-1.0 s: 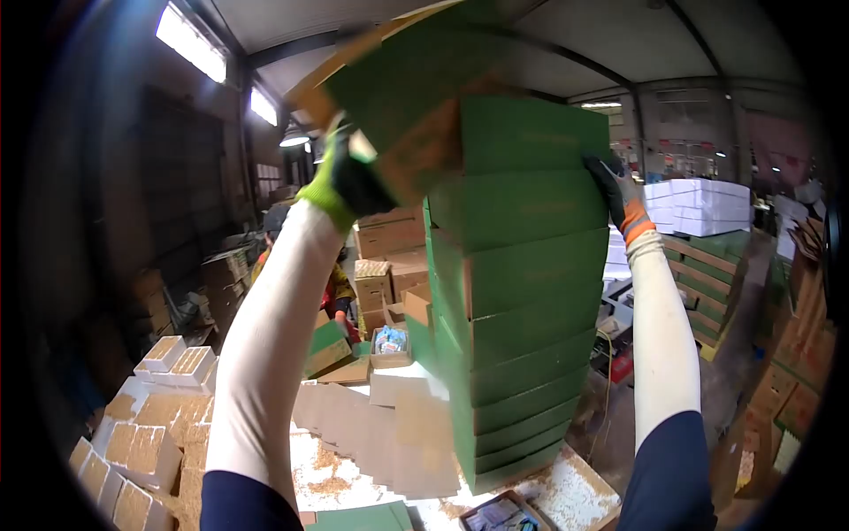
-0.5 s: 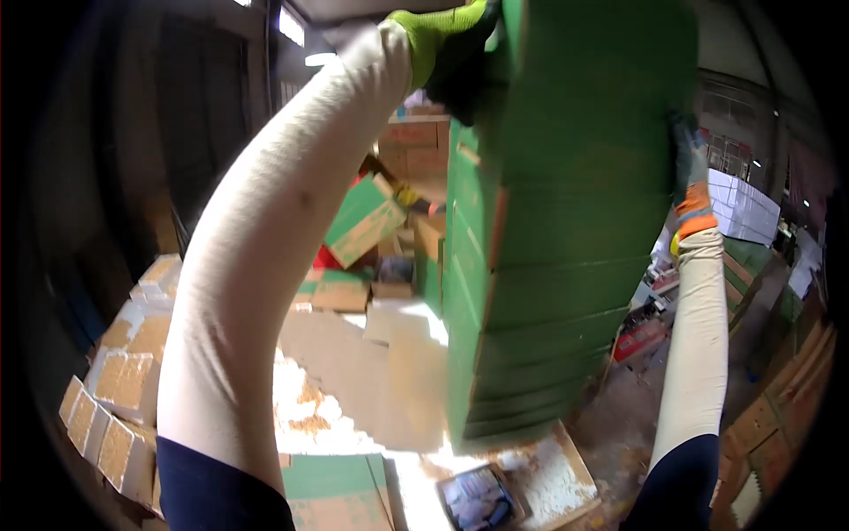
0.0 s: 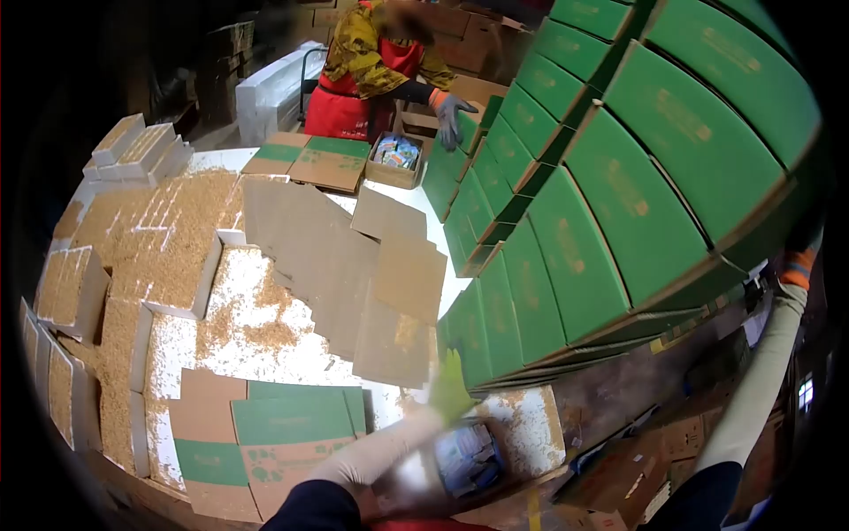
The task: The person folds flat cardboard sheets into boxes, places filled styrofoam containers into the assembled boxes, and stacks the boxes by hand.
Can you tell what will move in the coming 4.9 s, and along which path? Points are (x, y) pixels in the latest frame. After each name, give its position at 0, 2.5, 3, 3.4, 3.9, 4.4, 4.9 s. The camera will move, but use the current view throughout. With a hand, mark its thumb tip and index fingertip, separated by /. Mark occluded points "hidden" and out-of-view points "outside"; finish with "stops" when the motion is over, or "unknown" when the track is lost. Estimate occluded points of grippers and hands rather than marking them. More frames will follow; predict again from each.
tall stack of green boxes: (624, 232) hidden (580, 219) stops
green and brown folding box: (272, 445) (272, 445) (272, 445) (281, 426) (265, 439) (236, 423) (226, 404)

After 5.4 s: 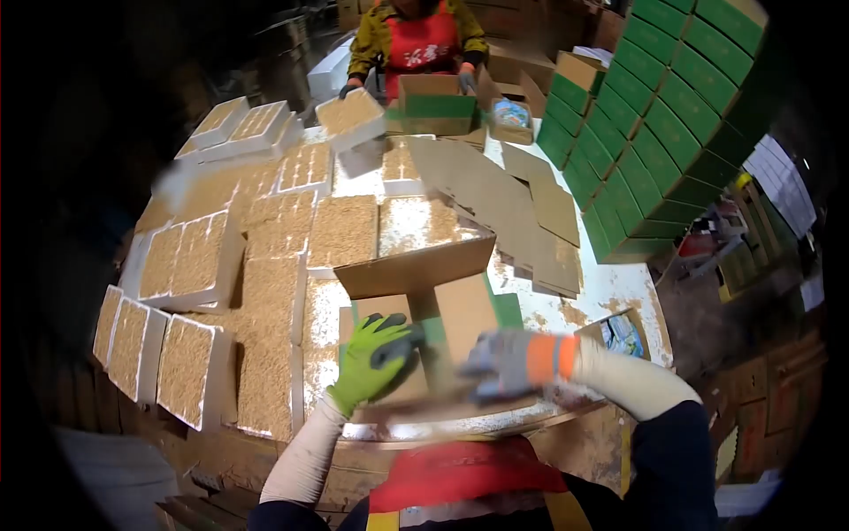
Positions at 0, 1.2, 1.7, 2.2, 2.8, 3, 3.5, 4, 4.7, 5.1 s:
green and brown folding box: (422, 325) (429, 361) (422, 350) (377, 336) (425, 365) (431, 358) (420, 364) stops
filled styrofoam tray: (342, 232) (342, 232) (329, 239) (346, 213) (411, 367) (419, 367) stops
brown cardboard sheet: hidden hidden hidden hidden hidden hidden (587, 260) (563, 255) (466, 258) (400, 261)
brown cardboard sheet: hidden hidden hidden hidden hidden hidden hidden hidden (448, 275) (453, 306)
small cardboard box of packets: (614, 339) (614, 339) (614, 339) (614, 339) (614, 339) (614, 339) (614, 339) (614, 339) (614, 339) (604, 357)
small plastic packet: hidden hidden hidden hidden hidden hidden hidden (628, 351) (422, 367) (422, 367)
left hand: (406, 359)/(410, 334) (351, 367)/(331, 348) (349, 360)/(326, 343) (341, 366)/(317, 352) (341, 364)/(339, 343) (346, 366)/(344, 352) (484, 249)/(482, 231) (527, 274)/(539, 268) (431, 295)/(419, 256) (364, 256)/(372, 239)
right hand: (485, 402)/(466, 360) (491, 343)/(478, 325) (345, 225)/(359, 227) (407, 191)/(400, 195) (411, 330)/(415, 310) (425, 333)/(424, 317) (404, 362)/(405, 358) (639, 338)/(647, 334) (515, 344)/(522, 311) (587, 369)/(599, 357)

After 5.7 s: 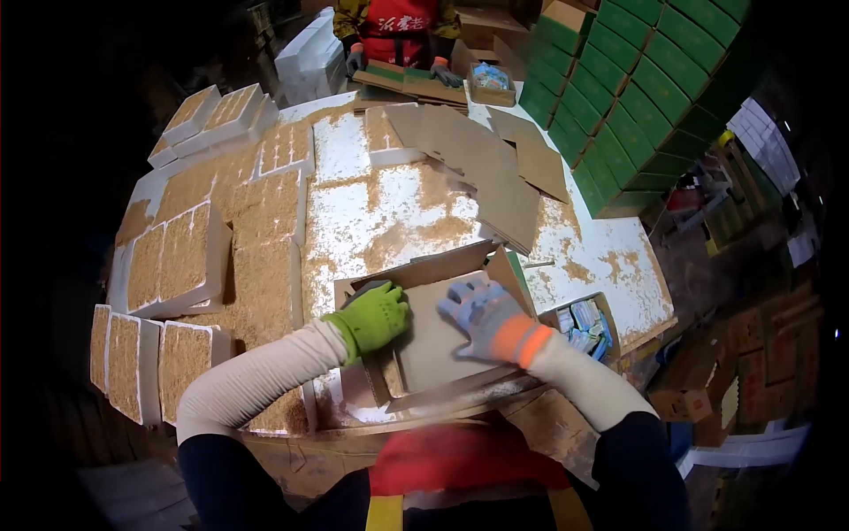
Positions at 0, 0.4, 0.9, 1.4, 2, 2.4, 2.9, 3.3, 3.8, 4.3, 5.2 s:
green and brown folding box: (438, 332) (439, 332) (454, 321) (617, 258) (622, 249) stops
green and brown folding box: (505, 294) (505, 294) (505, 294) (505, 294) (425, 336) (415, 360) (386, 301) (366, 308) (396, 325) (397, 334) (409, 348)
brown cardboard sheet: (444, 332) (441, 330) (458, 313) (622, 257) (633, 251) stops
left hand: (388, 326)/(395, 322) (383, 367)/(370, 337) (424, 341)/(396, 318) (602, 270)/(588, 252) (360, 367)/(353, 359) (336, 405)/(319, 393) (286, 338)/(280, 309) (388, 368)/(373, 332) (371, 376)/(365, 339) (372, 359)/(365, 323) (343, 392)/(320, 380)
right hand: (457, 343)/(449, 310) (505, 313)/(499, 300) (512, 300)/(525, 268) (645, 264)/(643, 258) (508, 298)/(537, 291) (512, 347)/(531, 331) (422, 314)/(422, 270) (383, 259)/(380, 231) (350, 278)/(334, 220) (408, 355)/(393, 330) (499, 372)/(481, 349)

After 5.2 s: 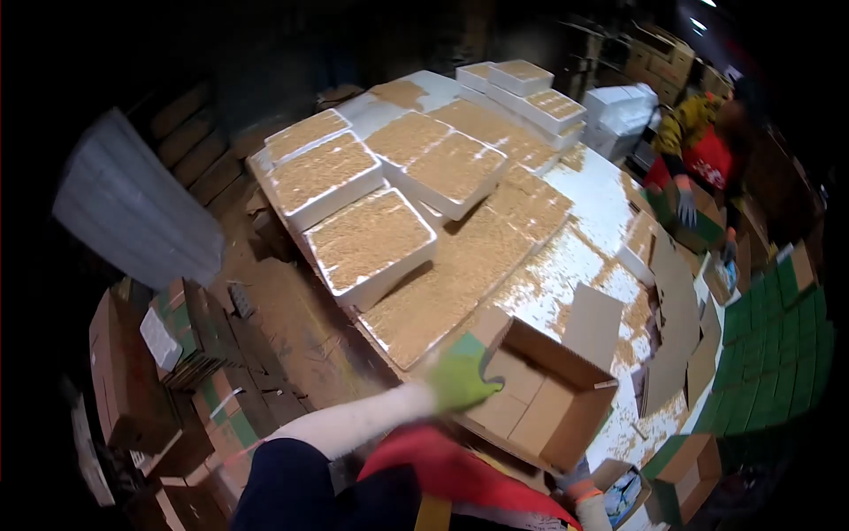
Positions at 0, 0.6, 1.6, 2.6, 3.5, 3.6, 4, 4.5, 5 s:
green and brown folding box: (528, 396) (506, 383) (517, 402) (532, 409) (532, 409) (532, 409) (529, 396) (559, 396) (702, 456)
filled styrofoam tray: (369, 244) (378, 247) (552, 415) (542, 421) (542, 421) hidden hidden hidden hidden
brown cardboard sheet: (593, 325) (593, 325) (593, 325) (609, 339) (610, 382) (564, 392) (543, 403) (575, 395) (710, 461)
small plastic packet: hidden hidden hidden (650, 491) (586, 434) hidden hidden hidden hidden
left hand: (498, 383)/(483, 357) (498, 378)/(488, 348) (486, 365)/(491, 344) (572, 332)/(610, 332) (581, 397)/(593, 397) (536, 443)/(554, 440) (475, 372)/(480, 345) (540, 378)/(540, 359) (702, 445)/(701, 438)
right hand: (551, 470)/(563, 445) (409, 226)/(422, 219) (597, 453)/(604, 444) (641, 492)/(644, 489) (626, 455)/(637, 448) (622, 455)/(631, 445) (565, 439)/(570, 425) (596, 427)/(612, 419) (692, 516)/(694, 512)

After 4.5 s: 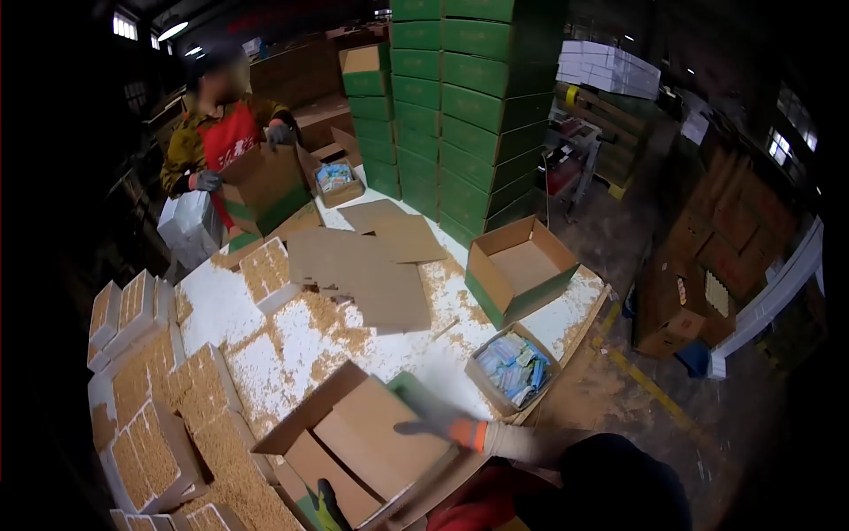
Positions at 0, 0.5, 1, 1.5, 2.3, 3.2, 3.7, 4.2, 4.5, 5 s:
green and brown folding box: (358, 451) (497, 250) (521, 258) (522, 249) stops
green and brown folding box: (411, 396) (411, 396) (411, 396) (411, 396) (390, 462) (363, 455) (391, 430) (391, 437) (349, 427) (363, 469)
brown cardboard sheet: (342, 458) (502, 246) (518, 256) (532, 247) stops
left hand: (328, 476)/(315, 464) (474, 266)/(469, 261) (495, 265)/(490, 269) (401, 413)/(376, 390) (273, 514)/(263, 488) (420, 501)/(396, 473) (385, 487)/(366, 467) (366, 501)/(322, 487) (368, 506)/(294, 498) (321, 508)/(312, 508)
right hand: (394, 426)/(401, 391) (569, 248)/(565, 243) (575, 259)/(565, 253) (484, 405)/(488, 372) (389, 476)/(384, 435) (290, 436)/(279, 413) (371, 466)/(338, 424) (346, 421)/(334, 372) (413, 400)/(397, 402) (295, 428)/(280, 417)

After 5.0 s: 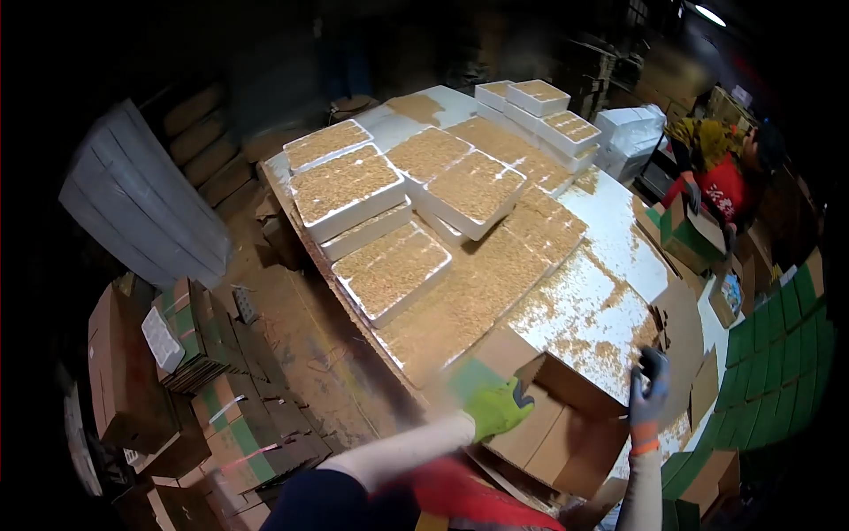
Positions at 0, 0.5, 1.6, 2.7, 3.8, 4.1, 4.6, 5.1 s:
green and brown folding box: (550, 422) (524, 415) (541, 421) (542, 433) (542, 433) (548, 424) (534, 431) (618, 428)
filled styrofoam tray: (391, 271) (414, 281) (587, 423) (549, 435) (549, 435) hidden hidden hidden
brown cardboard sheet: (666, 397) (666, 397) (666, 397) (666, 397) (663, 382) (556, 426) (551, 432) (637, 438)
small plastic packet: hidden hidden hidden (587, 461) (617, 431) hidden hidden hidden
left hand: (531, 401)/(513, 385) (528, 399)/(510, 375) (509, 402)/(520, 375) (664, 394)/(655, 372) (606, 373)/(617, 367) (503, 442)/(506, 438) (526, 428)/(546, 400) (632, 416)/(634, 424)
right hand: (624, 376)/(630, 360) (467, 278)/(481, 280) (632, 447)/(644, 426) (591, 470)/(596, 463) (626, 461)/(636, 450) (634, 459)/(645, 446) (581, 446)/(591, 435) (677, 471)/(685, 456)

